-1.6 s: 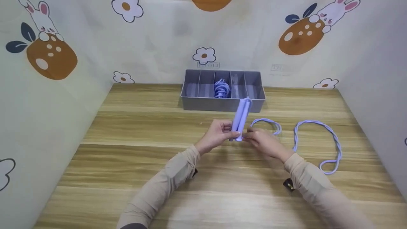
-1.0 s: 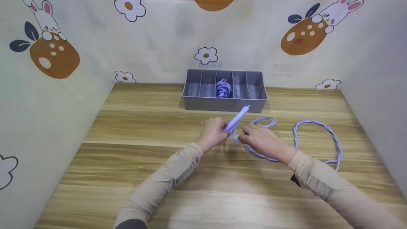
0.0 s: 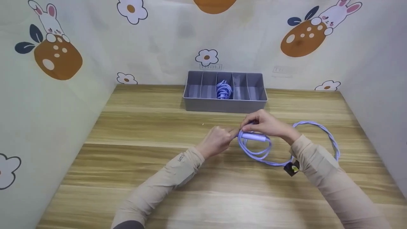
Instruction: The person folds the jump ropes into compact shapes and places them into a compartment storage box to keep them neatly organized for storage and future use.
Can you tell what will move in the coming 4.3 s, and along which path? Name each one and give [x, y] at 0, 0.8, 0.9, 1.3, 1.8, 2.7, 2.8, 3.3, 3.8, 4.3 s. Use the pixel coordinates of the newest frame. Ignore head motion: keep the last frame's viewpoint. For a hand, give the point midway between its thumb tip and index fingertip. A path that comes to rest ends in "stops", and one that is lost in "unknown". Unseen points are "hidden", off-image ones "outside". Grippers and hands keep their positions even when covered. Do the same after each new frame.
lavender jump rope: [252, 137] [249, 132] [248, 132] [247, 132] [238, 119] [215, 98] [213, 96] [206, 91] [214, 98] [235, 123]
left hand: [232, 134] [234, 128] [233, 129] [232, 129] [225, 124] [206, 107] [204, 106] [200, 101] [199, 110] [216, 126]
right hand: [239, 131] [238, 124] [237, 124] [238, 123] [239, 124] [252, 126] [254, 127] [257, 133] [253, 138] [246, 134]

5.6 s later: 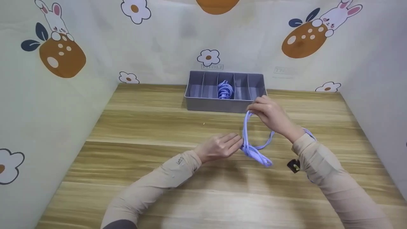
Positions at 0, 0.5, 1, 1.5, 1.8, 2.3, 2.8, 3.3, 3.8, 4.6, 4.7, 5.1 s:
lavender jump rope: [252, 152] [243, 133] [230, 114] [219, 107] [217, 103] [219, 102] [226, 110] [233, 125] [244, 136] [239, 122] [236, 119] [225, 106]
left hand: [239, 143] [230, 130] [218, 118] [210, 114] [207, 112] [206, 113] [208, 119] [217, 126] [228, 131] [223, 121] [221, 119] [212, 113]
right hand: [246, 112] [249, 119] [244, 128] [242, 131] [242, 133] [241, 133] [237, 131] [234, 129] [236, 128] [230, 117] [232, 119] [231, 126]

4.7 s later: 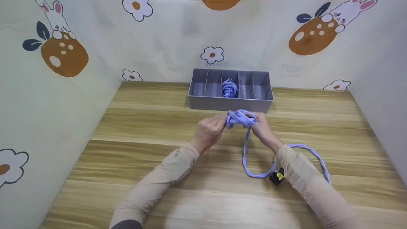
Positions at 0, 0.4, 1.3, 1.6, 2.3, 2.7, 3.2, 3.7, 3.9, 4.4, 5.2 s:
lavender jump rope: [240, 119] [229, 106] [216, 102] [212, 104] [226, 117] [238, 127] [241, 130] [245, 136] [250, 141] [258, 150] [260, 146]
left hand: [224, 120] [215, 112] [202, 113] [198, 114] [207, 120] [218, 126] [222, 129] [227, 133] [232, 137] [242, 142] [244, 142]
right hand: [236, 119] [235, 125] [244, 146] [250, 147] [258, 140] [251, 135] [251, 125] [254, 117] [253, 114] [259, 101] [258, 110]

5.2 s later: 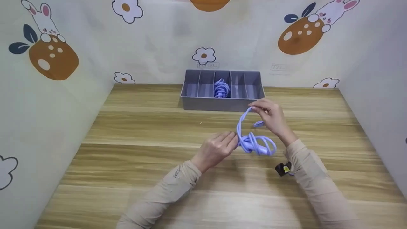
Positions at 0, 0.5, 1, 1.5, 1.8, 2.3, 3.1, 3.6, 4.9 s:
lavender jump rope: [252, 144] [255, 143] [253, 137] [245, 130] [238, 121] [227, 111] [211, 97] [210, 100] [242, 138]
left hand: [236, 141] [237, 139] [234, 135] [226, 129] [219, 123] [210, 115] [194, 107] [194, 112] [224, 137]
right hand: [249, 108] [249, 112] [247, 112] [248, 121] [248, 129] [240, 133] [246, 141] [249, 138] [246, 108]

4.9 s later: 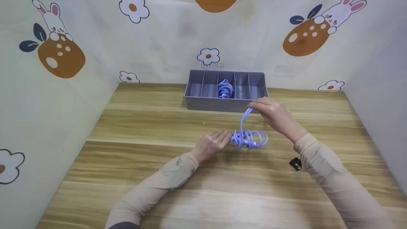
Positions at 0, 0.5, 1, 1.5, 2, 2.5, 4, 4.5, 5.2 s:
lavender jump rope: [245, 139] [247, 134] [243, 126] [235, 114] [225, 104] [221, 104] [235, 129] [245, 141] [249, 142]
left hand: [227, 137] [229, 135] [226, 129] [219, 123] [212, 117] [206, 119] [219, 133] [228, 140] [231, 140]

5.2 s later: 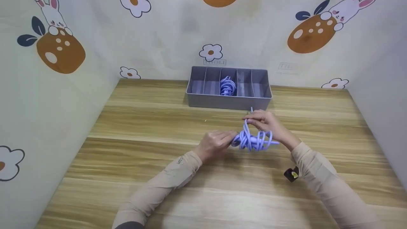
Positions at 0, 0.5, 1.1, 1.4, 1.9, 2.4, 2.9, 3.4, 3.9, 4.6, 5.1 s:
lavender jump rope: [252, 141] [245, 125] [231, 109] [219, 102] [212, 101] [217, 106] [227, 115] [247, 139] [257, 153] [246, 130] [231, 115]
left hand: [234, 138] [228, 127] [215, 117] [206, 114] [200, 114] [203, 120] [209, 131] [229, 141] [236, 149] [225, 135] [215, 126]
right hand: [242, 122] [242, 123] [238, 127] [241, 135] [244, 150] [244, 153] [235, 135] [241, 116] [247, 113] unknown

